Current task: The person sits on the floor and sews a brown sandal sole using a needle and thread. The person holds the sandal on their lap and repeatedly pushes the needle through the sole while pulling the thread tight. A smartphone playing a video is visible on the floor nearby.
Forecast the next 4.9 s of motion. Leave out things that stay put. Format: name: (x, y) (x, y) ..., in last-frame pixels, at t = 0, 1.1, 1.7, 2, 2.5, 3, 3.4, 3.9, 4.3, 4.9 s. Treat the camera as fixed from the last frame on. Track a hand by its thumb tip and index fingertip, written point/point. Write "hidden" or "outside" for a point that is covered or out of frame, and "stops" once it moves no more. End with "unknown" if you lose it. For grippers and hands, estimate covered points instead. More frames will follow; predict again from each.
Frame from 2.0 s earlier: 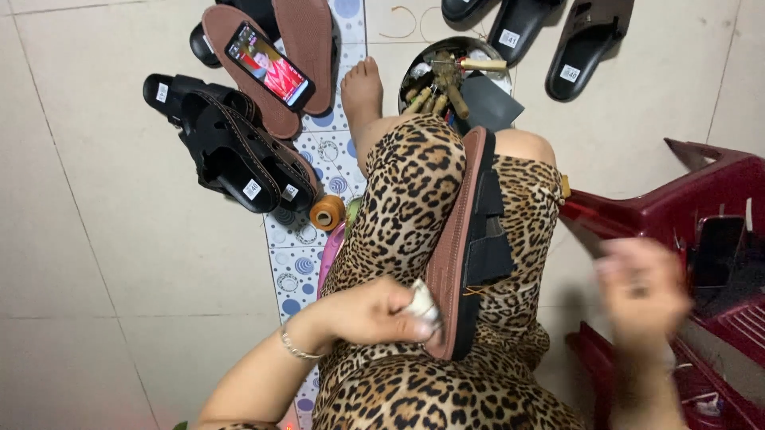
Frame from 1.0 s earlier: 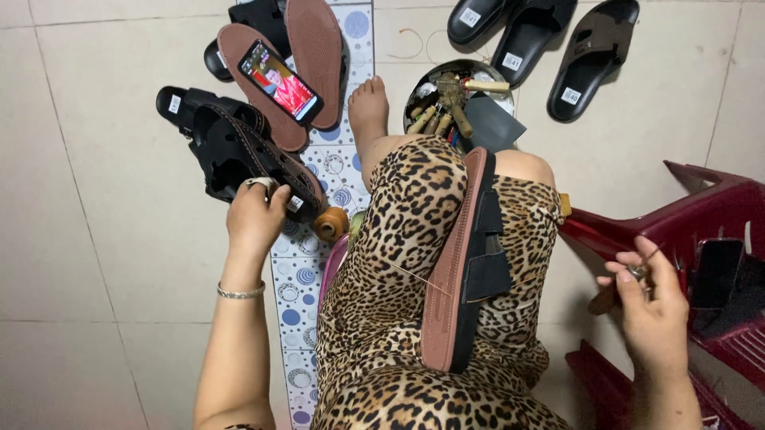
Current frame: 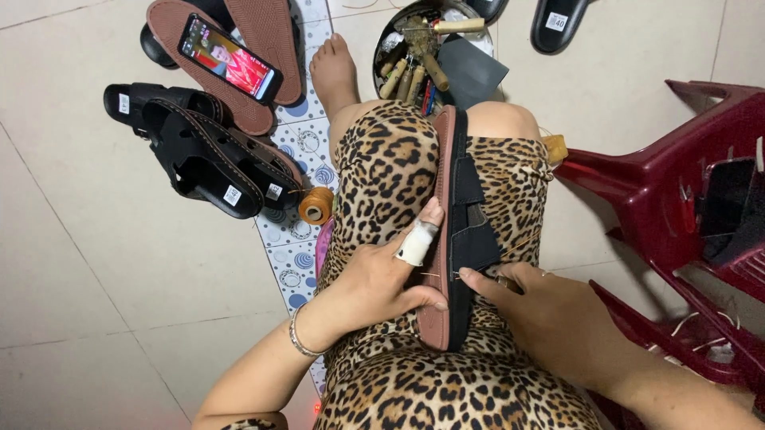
wooden-handled sewing awl: (507, 282) (589, 298) (535, 267) (537, 268) (529, 290) (759, 198) (554, 281) (543, 323) (611, 232) (510, 273)
orange sewing thread: (433, 275) (474, 279) (407, 257) (406, 261) (458, 290) (481, 265) (473, 278) (488, 296) (492, 261) (459, 264)
left hand: (449, 306)/(436, 212) (401, 254)/(394, 239) (487, 282)/(480, 291) (488, 285)/(479, 302) (491, 364)/(463, 353) (415, 280)/(411, 270) (403, 327)/(402, 339) (340, 159)/(340, 134) (255, 119)/(269, 146) (444, 293)/(433, 197)
right hand: (511, 308)/(468, 273) (571, 305)/(548, 264) (502, 268)/(499, 267) (505, 274)/(500, 274) (496, 297)/(485, 300) (726, 179)/(729, 177) (532, 275)/(519, 251) (542, 346)/(511, 347) (585, 223)/(597, 227) (511, 291)/(470, 261)

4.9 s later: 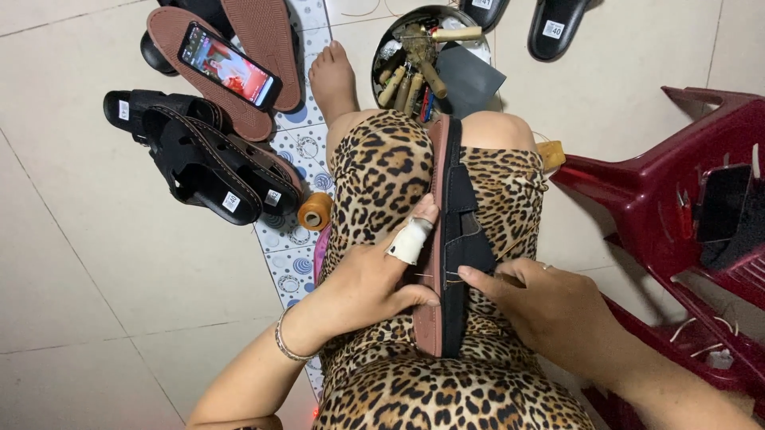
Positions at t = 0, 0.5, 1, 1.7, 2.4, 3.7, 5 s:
wooden-handled sewing awl: (507, 279) (470, 270) (482, 276) (480, 279) (541, 287) (566, 258) hidden
orange sewing thread: (453, 278) (453, 278) (425, 288) (420, 286) (467, 275) (472, 268) (477, 264)
left hand: (440, 300)/(429, 205) (441, 288)/(428, 221) (405, 314)/(391, 322) (413, 280)/(425, 271) (479, 321)/(451, 334) (462, 385)/(423, 362) (414, 285)/(406, 273)
right hand: (508, 297)/(466, 267) (458, 278)/(457, 255) (469, 287)/(461, 252) (468, 287)/(462, 251) (505, 291)/(501, 294) (551, 243)/(542, 242) (743, 154)/(738, 159)

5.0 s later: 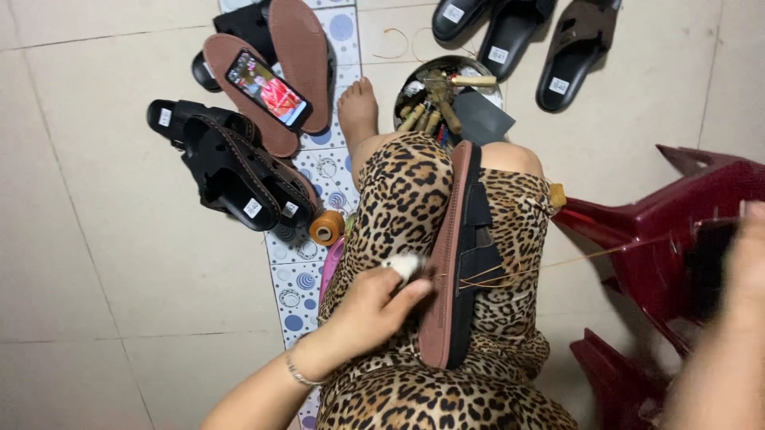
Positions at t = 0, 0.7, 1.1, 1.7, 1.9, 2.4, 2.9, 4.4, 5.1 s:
black sandal with brown sole: (457, 256) (457, 256) (457, 256) (455, 245) (454, 242) (469, 245) (463, 251) stops
wooden-handled sewing awl: hidden hidden (636, 247) (505, 279) (505, 280) (498, 279) (613, 308) (757, 263) (559, 247)
orange sewing thread: (484, 279) (482, 270) (476, 283) (460, 271) (460, 271) (454, 266) (503, 284) (486, 284) (492, 256)
left hand: (427, 288)/(420, 278) (370, 112)/(391, 108) (279, 137)/(280, 148) (446, 299)/(441, 210) (448, 297)/(447, 217) (438, 311)/(451, 298) (437, 269)/(437, 247) (417, 316)/(390, 327) (350, 89)/(372, 103)
right hand: (726, 199)/(722, 205) (532, 335)/(513, 344) (616, 230)/(627, 211) (512, 295)/(470, 268) (517, 317)/(469, 267) (484, 284)/(483, 254) (589, 313)/(562, 268) (717, 238)/(723, 224) (561, 241)/(546, 284)

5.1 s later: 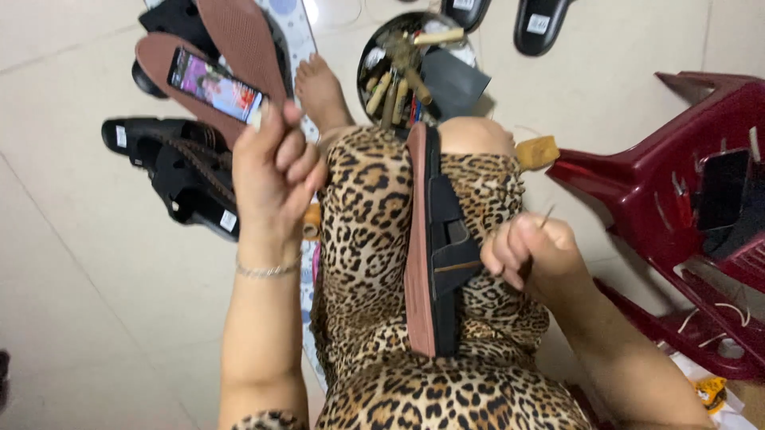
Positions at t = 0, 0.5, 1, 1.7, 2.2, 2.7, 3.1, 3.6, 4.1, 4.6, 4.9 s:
black sandal with brown sole: (434, 241) (433, 250) (434, 246) (436, 250) (436, 250) (436, 250) (436, 250) (436, 250) (436, 250) (430, 263) (430, 278)
wooden-handled sewing awl: (535, 236) (499, 274) (495, 272) (474, 281) (535, 272) (504, 306) (531, 284) (564, 257) (596, 230) (519, 302) (527, 352)
orange sewing thread: (457, 266) (440, 275) (440, 275) (416, 289) (461, 280) (438, 297) (468, 268) (454, 292) (457, 263) (455, 277) (457, 306)
left hand: (270, 105)/(300, 115) (418, 307)/(403, 207) (432, 308)/(414, 217) (404, 305)/(412, 292) (466, 317)/(451, 332) (454, 369)/(452, 377) (402, 303)/(380, 322) (364, 187)/(351, 199) (230, 145)/(243, 154) (449, 354)/(399, 279) (449, 369)/(397, 267)
right hand: (535, 231)/(527, 276) (493, 293)/(457, 267) (515, 294)/(456, 268) (459, 287)/(453, 250) (510, 280)/(498, 267) (467, 316)/(445, 308) (761, 124)/(730, 121) (509, 330)/(510, 329) (584, 197)/(576, 216) (492, 294)/(483, 266) (496, 332)/(495, 298)

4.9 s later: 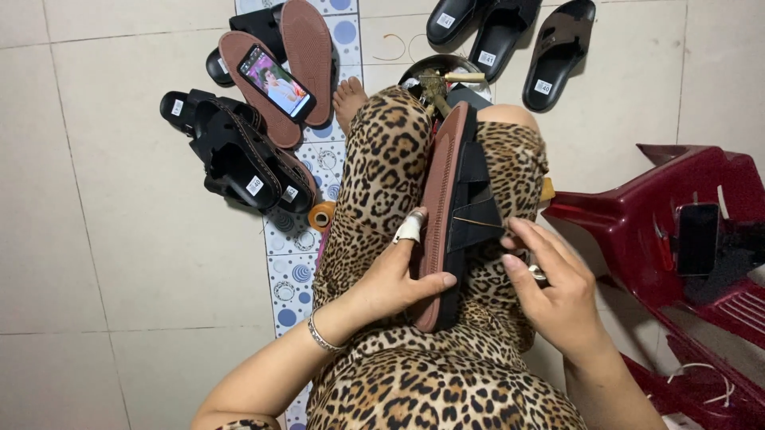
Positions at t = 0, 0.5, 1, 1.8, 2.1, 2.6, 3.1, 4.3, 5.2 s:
wooden-handled sewing awl: (535, 270) (504, 284) (580, 235) (456, 234) (487, 234) (594, 250) (545, 223) hidden hidden
orange sewing thread: (478, 222) (472, 248) (465, 240) (430, 214) (436, 202) (491, 228) (481, 226) (482, 237) (487, 197)
left hand: (463, 280)/(424, 205) (459, 311)/(438, 227) (367, 199)/(361, 171) (447, 246)/(443, 167) (414, 225)/(419, 227) (420, 203)/(422, 182) (493, 258)/(476, 273) (425, 250)/(390, 264) (348, 42)/(357, 60)
right hand: (509, 254)/(512, 219) (478, 282)/(481, 239) (561, 238)/(581, 187) (473, 233)/(475, 242) (479, 243)/(476, 229) (573, 263)/(553, 235) (523, 227)/(519, 242) (708, 202)/(695, 210) (545, 183)/(542, 220)

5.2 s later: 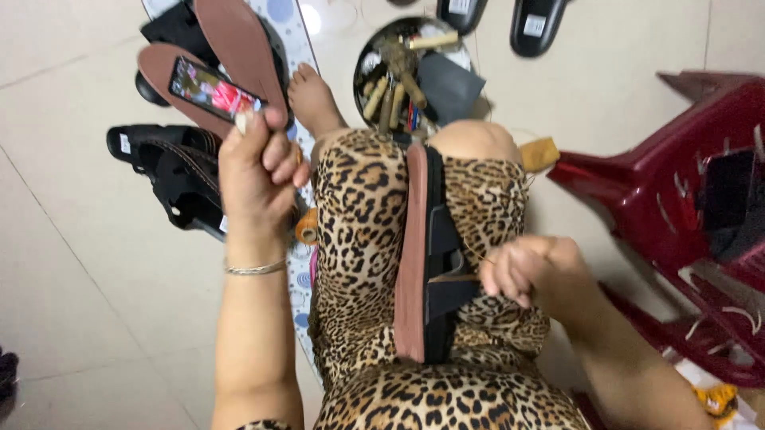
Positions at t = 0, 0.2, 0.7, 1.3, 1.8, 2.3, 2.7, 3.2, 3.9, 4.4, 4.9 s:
wooden-handled sewing awl: hidden (612, 225) (485, 276) (468, 275) (599, 278) (557, 279) (518, 257) (470, 313) (532, 284) (528, 236) (502, 275)
orange sewing thread: (454, 278) (453, 279) (435, 282) (411, 283) (475, 270) (462, 287) (443, 264) (393, 277) (456, 273) (435, 264) (438, 278)
left hand: (245, 102)/(265, 122) (209, 133)/(215, 147) (422, 306)/(409, 208) (390, 323)/(389, 319) (389, 266)/(387, 240) (388, 286)/(376, 279) (458, 278)/(445, 303) outside/(415, 415) (393, 294)/(424, 279) (258, 86)/(295, 105) (396, 297)/(386, 205)
right hand: (527, 230)/(527, 272) (583, 211)/(594, 184) (489, 285)/(449, 270) (456, 288)/(465, 257) (576, 292)/(550, 237) (516, 295)/(517, 298) (493, 265)/(487, 276) (435, 312)/(417, 299) (502, 275)/(497, 239) (511, 234)/(501, 279) (501, 286)/(462, 269)

